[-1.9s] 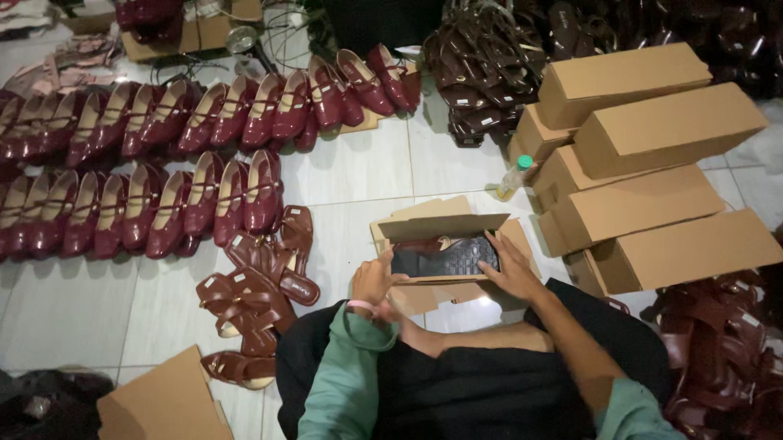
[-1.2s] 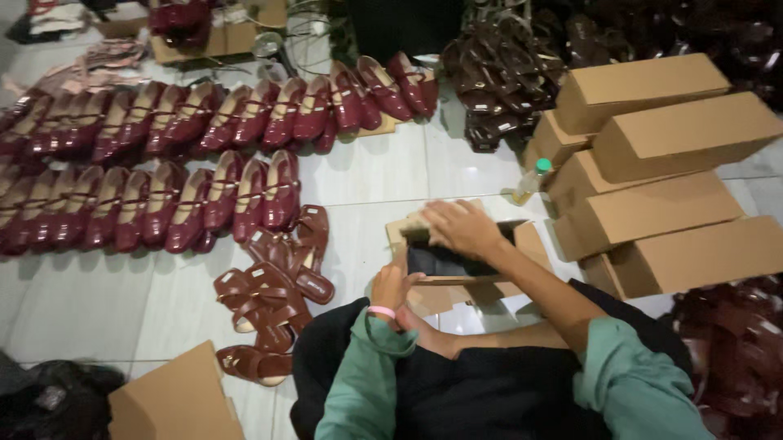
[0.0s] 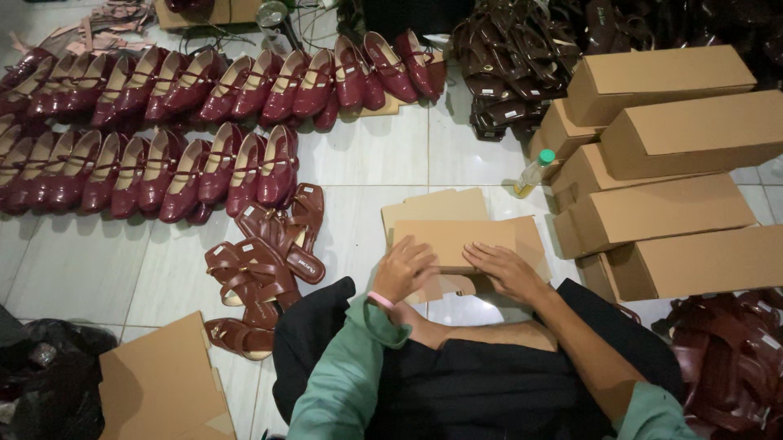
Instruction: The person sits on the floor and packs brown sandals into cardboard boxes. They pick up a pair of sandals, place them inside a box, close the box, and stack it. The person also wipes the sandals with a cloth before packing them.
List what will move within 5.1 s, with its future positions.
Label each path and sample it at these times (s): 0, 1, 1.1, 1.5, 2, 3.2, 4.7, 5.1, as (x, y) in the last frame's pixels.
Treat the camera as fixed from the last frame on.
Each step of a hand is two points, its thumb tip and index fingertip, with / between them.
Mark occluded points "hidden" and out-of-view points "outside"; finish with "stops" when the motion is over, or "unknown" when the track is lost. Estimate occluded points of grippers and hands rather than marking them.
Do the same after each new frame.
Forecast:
brown cardboard shoe box: (450, 244) (452, 236) (455, 238) (456, 242) (614, 213) (697, 204) stops
brown cardboard shoe box: hidden hidden hidden hidden (468, 251) (456, 223) (466, 244) (464, 246)
left hand: (431, 269)/(430, 258) (420, 269)/(430, 253) (425, 272)/(434, 253) (421, 262)/(431, 251) (420, 273)/(448, 264) (435, 277)/(450, 265) (429, 258)/(436, 246) (430, 255)/(440, 250)
right hand: (485, 272)/(465, 252) (496, 269)/(484, 244) (491, 270)/(479, 248) (466, 271)/(456, 236) (646, 250)/(654, 197) (478, 287)/(466, 262) (521, 250)/(526, 232) (510, 263)/(505, 247)

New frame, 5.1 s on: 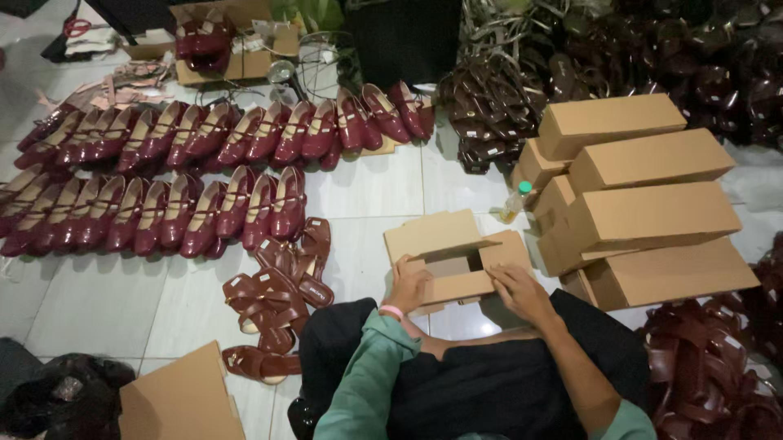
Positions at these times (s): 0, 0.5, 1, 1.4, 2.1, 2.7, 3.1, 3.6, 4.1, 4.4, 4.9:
brown cardboard shoe box: (453, 271) (458, 269) (455, 275) (429, 262) (434, 264) (446, 268) (443, 253) stops
brown sandal with black sole: (294, 273) (294, 273) (294, 273) (294, 273) (294, 273) (293, 278) (274, 268) (406, 316) (459, 314) (459, 308) (453, 298)
brown sandal with black sole: hidden hidden hidden hidden hidden hidden hidden (420, 359) (434, 380) stops
left hand: (422, 282)/(431, 277) (430, 276)/(426, 268) (373, 261)/(380, 254) (369, 241)/(377, 253) (267, 333)/(251, 324) (304, 271)/(287, 259) (287, 256)/(287, 258) (407, 342)/(401, 333) (436, 366)/(419, 336) (403, 320)/(380, 276) (396, 294)/(378, 268)
right hand: (496, 283)/(490, 268) (492, 259)/(495, 244) (495, 270)/(510, 256) (483, 292)/(476, 274) (464, 296)/(472, 271) (483, 297)/(487, 281) (442, 304)/(449, 290) (438, 342)/(441, 310) (512, 339)/(511, 311) (531, 318)/(513, 295) (534, 300)/(512, 322)

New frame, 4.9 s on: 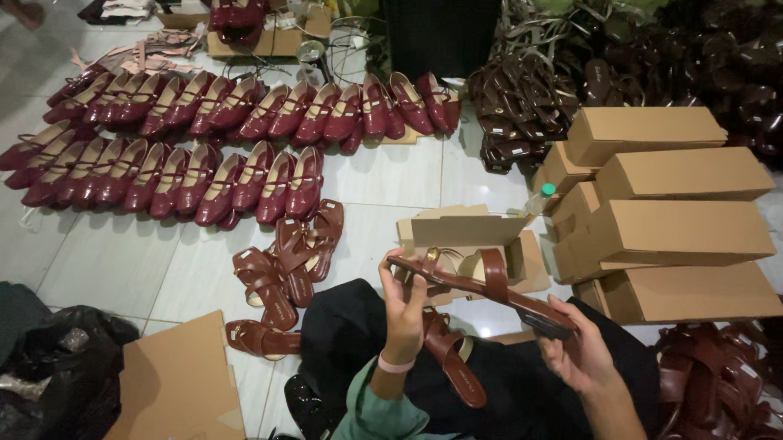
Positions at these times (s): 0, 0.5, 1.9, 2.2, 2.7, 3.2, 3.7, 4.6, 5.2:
brown sandal with black sole: (480, 287) (486, 292) (451, 242) stops
brown sandal with black sole: (453, 361) (453, 361) (507, 296) (519, 300) (508, 293) (494, 262) (470, 253) (470, 256) (472, 261)
left hand: (423, 276)/(406, 249) (432, 284)/(411, 251) (441, 330)/(450, 304) (449, 335)/(463, 316) (419, 311)/(446, 309) (449, 289)/(448, 250) (431, 263)/(432, 240) (414, 262)/(415, 240) (439, 271)/(424, 236)
right hand: (559, 299)/(534, 319) (569, 296)/(536, 310) (549, 277)/(551, 255) (559, 284)/(564, 258) (579, 289)/(567, 271) (557, 248)/(564, 267) (505, 267)/(509, 245) (532, 271)/(523, 247) (508, 271)/(512, 238)

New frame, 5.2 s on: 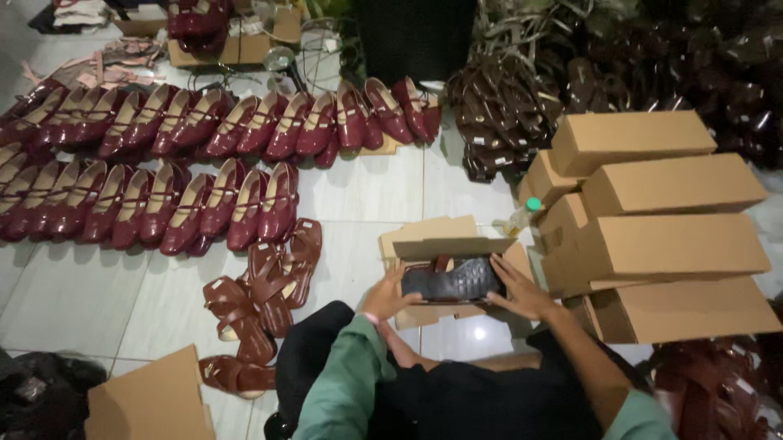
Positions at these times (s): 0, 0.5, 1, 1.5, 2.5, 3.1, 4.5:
brown cardboard shoe box: (450, 269) (448, 269) (444, 274) (447, 277) (449, 275) (438, 272) (643, 312)
brown sandal with black sole: (453, 281) (447, 280) (430, 284) hidden hidden hidden hidden
left hand: (420, 293)/(403, 257) (418, 298)/(392, 257) (417, 300)/(377, 260) (433, 299)/(435, 285) (429, 302)/(434, 289) (414, 309)/(422, 298) (430, 304)/(455, 294)
right hand: (491, 291)/(494, 255) (476, 287)/(479, 260) (426, 274)/(417, 243) (476, 303)/(457, 282) (482, 300)/(472, 283) (470, 299)/(456, 282) (686, 339)/(690, 281)

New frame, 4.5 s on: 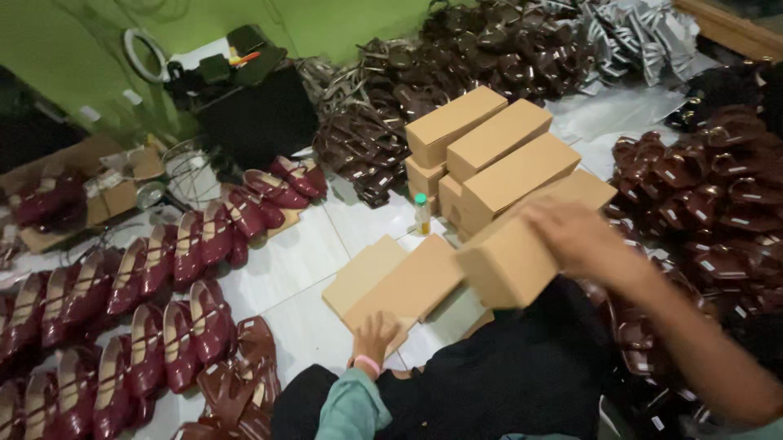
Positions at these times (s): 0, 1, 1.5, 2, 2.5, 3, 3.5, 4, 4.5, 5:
brown cardboard shoe box: (406, 288) (389, 311) (389, 310) (386, 315) (394, 309) (372, 305) (366, 311) (363, 320) (347, 328) (347, 328)
brown sandal with black sole: (257, 354) (257, 354) (257, 354) (257, 354) (257, 354) (257, 354) (257, 354) (226, 368) (326, 356) (389, 339)
brown sandal with black sole: (223, 381) (223, 381) (223, 381) (223, 381) (223, 381) (223, 381) (197, 410) (196, 415) outside outside
left hand: (383, 345)/(399, 323) (380, 345)/(331, 316) (372, 334)/(371, 315) (367, 328)/(372, 324) (379, 323)/(372, 316) (341, 332)/(336, 333) (223, 399)/(204, 391) (223, 391)/(210, 380) outside/(260, 427) outside/(347, 386)
right hand: (552, 258)/(527, 215) (438, 316)/(435, 297) (406, 302)/(410, 291) (420, 308)/(415, 297) (422, 288)/(423, 263) (414, 298)/(423, 264) (419, 322)/(411, 307) (419, 329)/(422, 311) (328, 421)/(320, 369) (416, 387)/(387, 332)

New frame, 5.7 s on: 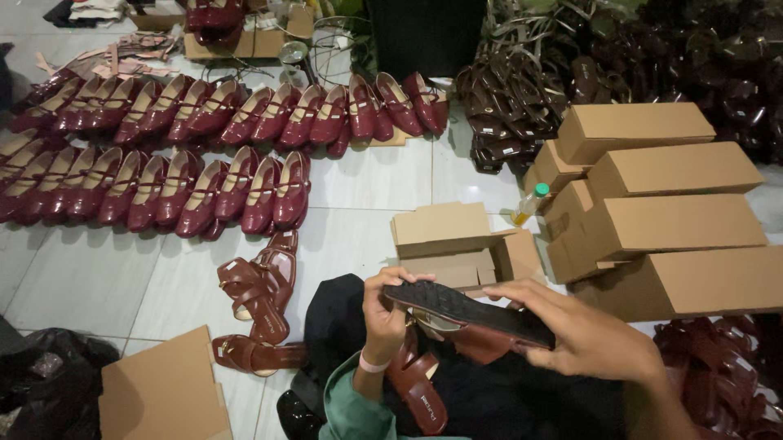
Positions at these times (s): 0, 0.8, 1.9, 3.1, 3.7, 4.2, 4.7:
brown sandal with black sole: (471, 320) (477, 338) (468, 272) (452, 267) (452, 267) (452, 267) hidden
brown sandal with black sole: (416, 381) (416, 381) (409, 366) (504, 298) (494, 305) (504, 304) (466, 256)
left hand: (411, 291)/(398, 282) (424, 291)/(426, 273) (415, 356)/(378, 340) (452, 331)/(470, 298) (459, 353)/(455, 321) (458, 356)/(458, 310) (421, 287)/(421, 262)
right hand: (529, 355)/(485, 289) (516, 320)/(492, 295) (512, 297)/(492, 251) (539, 297)/(533, 278) (553, 293)/(539, 277) (557, 288)/(556, 271) (505, 251)/(509, 238)

